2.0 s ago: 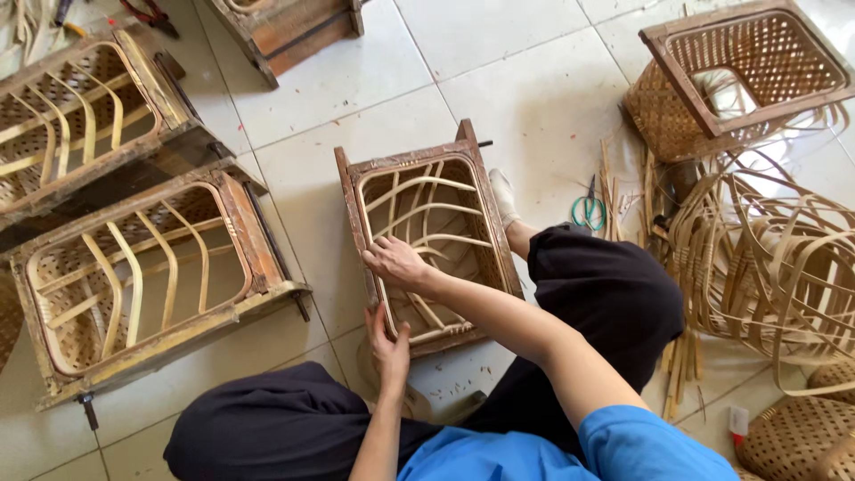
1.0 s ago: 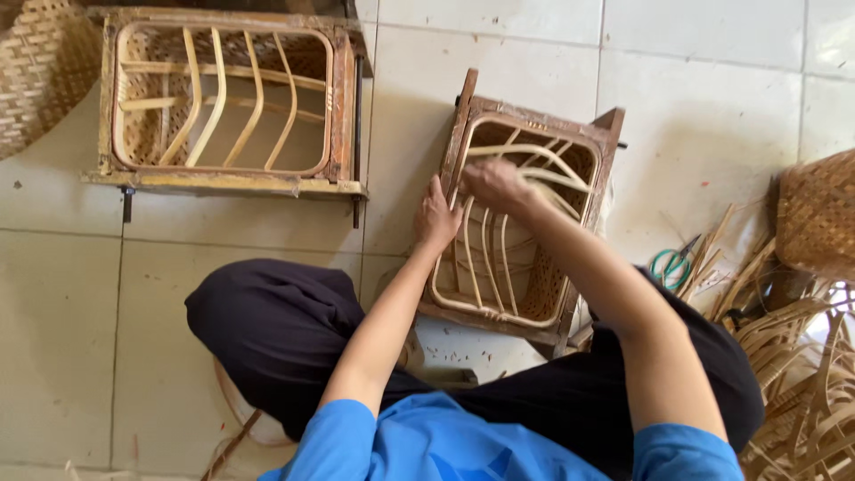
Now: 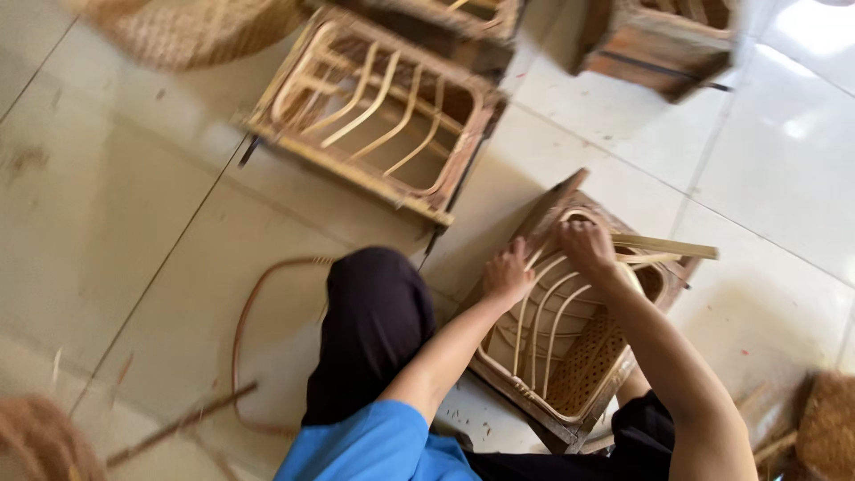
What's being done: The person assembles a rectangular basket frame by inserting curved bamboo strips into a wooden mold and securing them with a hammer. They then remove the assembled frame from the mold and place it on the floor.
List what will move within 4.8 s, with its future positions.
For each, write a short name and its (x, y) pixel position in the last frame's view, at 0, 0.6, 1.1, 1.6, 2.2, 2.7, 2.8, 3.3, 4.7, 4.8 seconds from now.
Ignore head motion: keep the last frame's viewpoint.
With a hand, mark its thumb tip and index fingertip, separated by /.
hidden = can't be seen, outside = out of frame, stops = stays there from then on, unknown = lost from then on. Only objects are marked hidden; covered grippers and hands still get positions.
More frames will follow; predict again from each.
bunch of long curved bamboo strips: (635, 251) (629, 264) (636, 322) (629, 322) (641, 327) (611, 322) (595, 318) (579, 292) (611, 288) (607, 275)
left hand: (529, 267)/(518, 238) (530, 270)/(518, 237) (529, 273)/(517, 244) (526, 276)/(514, 249) (532, 273)/(520, 243) (533, 272)/(519, 245) (534, 272)/(516, 246) (533, 271)/(509, 253) (553, 236)/(551, 224) (589, 259)/(592, 240)
right hand: (569, 237)/(573, 225) (552, 241)/(567, 239) (642, 257)/(638, 257) (637, 264)/(629, 269) (648, 262)/(637, 269) (630, 257)/(633, 259) (624, 255)/(633, 263) (615, 241)/(605, 253) (648, 200)/(632, 220) (639, 194)/(626, 208)

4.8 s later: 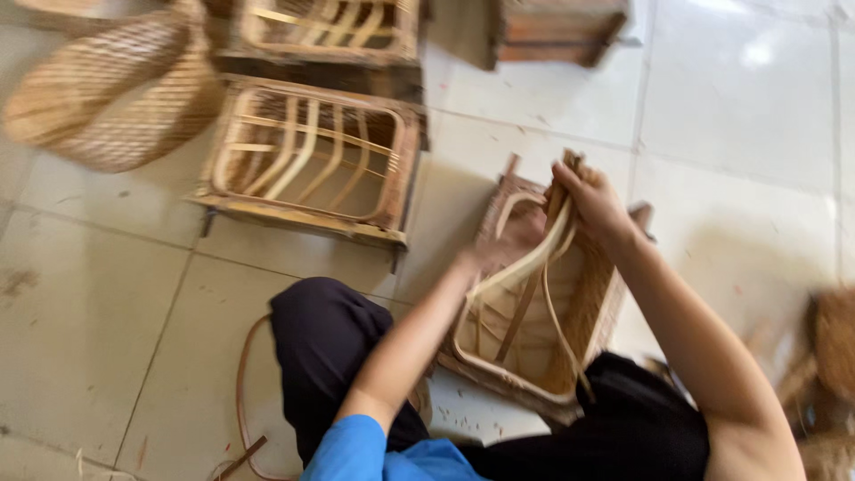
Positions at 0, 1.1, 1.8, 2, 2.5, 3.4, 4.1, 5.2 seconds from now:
bunch of long curved bamboo strips: (548, 247) (461, 235) (510, 174) (491, 168) outside hidden hidden hidden
long pale bamboo strip: hidden hidden hidden hidden hidden (538, 276) (515, 235) (720, 329)
left hand: (528, 236)/(536, 218) (473, 216)/(470, 202) (504, 275)/(480, 241) (503, 270)/(482, 248) (498, 267)/(475, 237) (495, 249)/(479, 208) (495, 243)/(478, 203) (504, 217)/(481, 202)
right hand: (554, 166)/(549, 182) (499, 267)/(494, 221) (501, 191)/(506, 182) (479, 177)/(486, 171) outside (539, 251)/(559, 232) (517, 256)/(530, 232) (495, 312)/(498, 312)

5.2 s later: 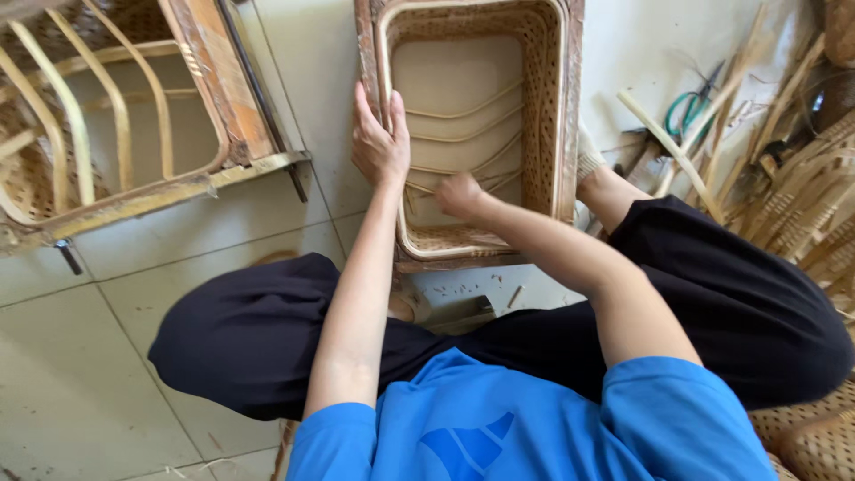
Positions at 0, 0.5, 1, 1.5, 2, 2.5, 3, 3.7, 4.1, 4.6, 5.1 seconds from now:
bunch of short bamboo strips: (468, 180) (464, 175) (470, 149) (467, 130) (460, 110) (540, 63) (655, 121) stops
thin rectangular bamboo hoop: hidden hidden hidden hidden hidden (468, 133) (468, 133) (466, 140) (488, 145) (842, 106) (734, 102)
left hand: (394, 91)/(356, 78) (397, 89)/(354, 76) (394, 95)/(351, 80) (396, 94)/(351, 80) (392, 93)/(345, 78) (501, 161)/(468, 117) (568, 246)/(519, 246) (432, 154)/(403, 149) (468, 133)/(444, 104) (543, 228)/(557, 183) (441, 261)/(438, 247)
right hand: (445, 187)/(448, 185) (448, 192)/(446, 189) (451, 174)/(454, 171) (446, 145)/(445, 136) (445, 117)/(443, 102) (582, 78)/(577, 72) (522, 155)/(515, 131) (534, 232)/(543, 223) (482, 238)/(485, 232) (789, 191)/(801, 186) (616, 197)/(629, 186)

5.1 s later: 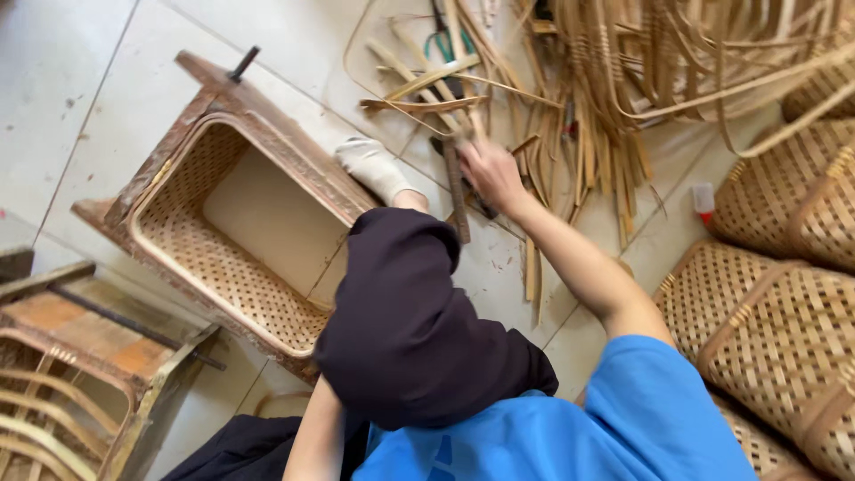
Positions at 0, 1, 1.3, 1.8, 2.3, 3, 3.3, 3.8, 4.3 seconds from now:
dark wooden mold with woven basket: (247, 234) (310, 272) (310, 266) (318, 285) (325, 288) (319, 288) (315, 291) (300, 277) (294, 286)
black metal socket wrench: (478, 180) (304, 77) (300, 71) (290, 84) (313, 90) (309, 81) (327, 85) (314, 78) (319, 96)
left hand: (383, 335)/(377, 323) (160, 235)/(164, 236) (162, 236)/(171, 236) (168, 236)/(172, 234) (172, 239)/(175, 239) (169, 236)/(169, 240) (164, 235)/(167, 237) (158, 241)/(162, 242) (153, 235)/(155, 234)
right hand: (463, 165)/(462, 148) (288, 95)/(285, 89) (294, 106)/(296, 99) (284, 125)/(286, 115) (273, 120)/(277, 100) (273, 123)/(277, 116) (290, 125)/(296, 118) (296, 127)/(301, 119) (298, 117)/(298, 102)

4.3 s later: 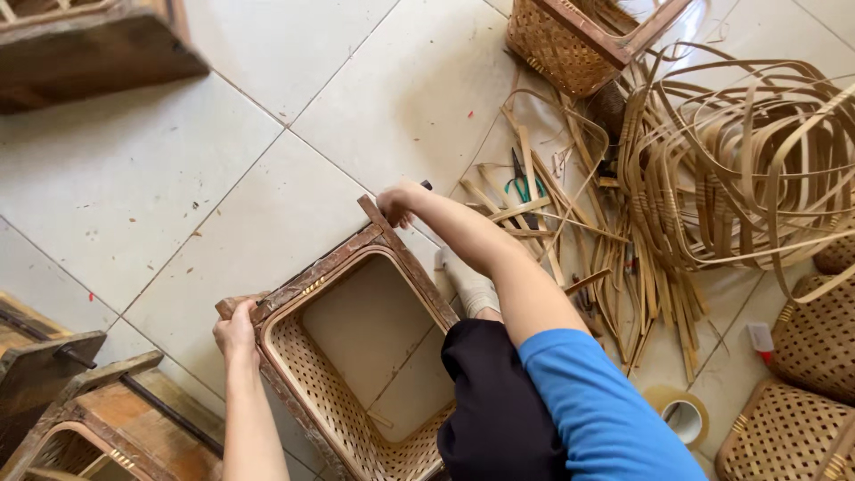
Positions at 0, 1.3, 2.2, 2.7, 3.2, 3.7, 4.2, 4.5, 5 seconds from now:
dark wooden mold with woven basket: (367, 361) (360, 342) (365, 355) (369, 349) (360, 348) (366, 362) (365, 354) (366, 361) (365, 368)
yellowish wooden mold with basket and bamboo braces: (100, 441) (100, 441) (100, 441) (120, 439) outside outside stops
black metal socket wrench: (407, 195) (392, 188) (399, 194) (403, 186) (390, 185) (391, 198) (396, 188) (395, 192) (398, 197)
left hand: (248, 298)/(248, 297) (237, 290)/(226, 296) (240, 299)/(228, 303) (223, 295)/(235, 338) (208, 401)/(218, 408) (238, 304)/(240, 308) (241, 306)/(235, 310) (243, 307)/(238, 314) (241, 307)/(231, 313)
right hand: (388, 210)/(389, 198) (388, 213)/(382, 199) (378, 194)/(369, 181) (382, 188)/(376, 180) (383, 187)/(377, 179) (367, 188)/(361, 190) (365, 192)/(357, 183) (370, 195)/(362, 188) (371, 195)/(364, 189)

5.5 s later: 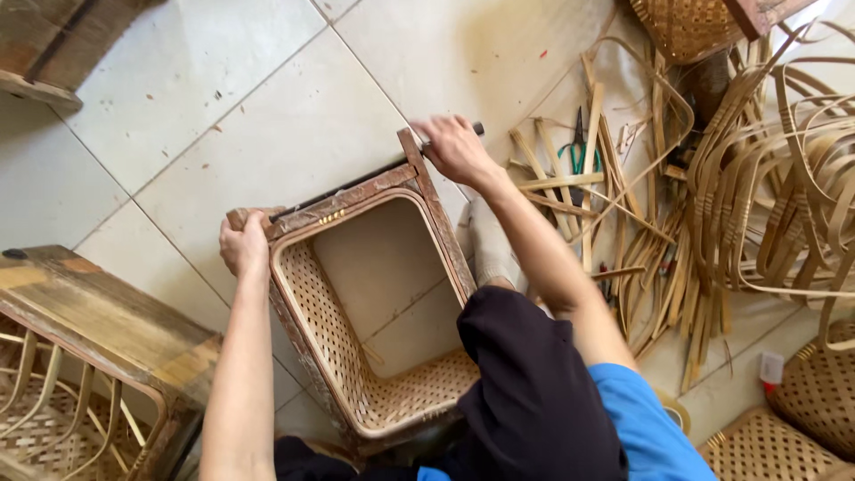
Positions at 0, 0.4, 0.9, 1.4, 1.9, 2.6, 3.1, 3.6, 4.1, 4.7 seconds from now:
dark wooden mold with woven basket: (374, 307) (375, 317) (377, 333) (371, 318) (310, 245) (300, 234) (301, 227) (305, 220) (294, 222) (294, 228)
black metal socket wrench: (456, 138) (353, 112) (393, 161) (445, 230) (485, 218) (474, 286) (472, 285) (483, 282) (494, 268) (492, 275)
left hand: (258, 221)/(251, 227) (258, 219)/(251, 226) (252, 230)/(244, 231) (317, 343)/(292, 319) (317, 383)/(302, 350) (314, 382)/(305, 363) (312, 386)/(298, 360) (316, 384)/(314, 382) (312, 385)/(314, 375) (309, 388)/(313, 378)
right hand: (425, 152)/(423, 141) (372, 109)/(357, 104) (397, 181)/(383, 146) (437, 258)/(438, 187) (481, 228)/(470, 210) (479, 307)/(482, 295) (474, 297)/(477, 291) (480, 301)/(470, 280) (473, 280)/(463, 269) (464, 277)/(458, 270)

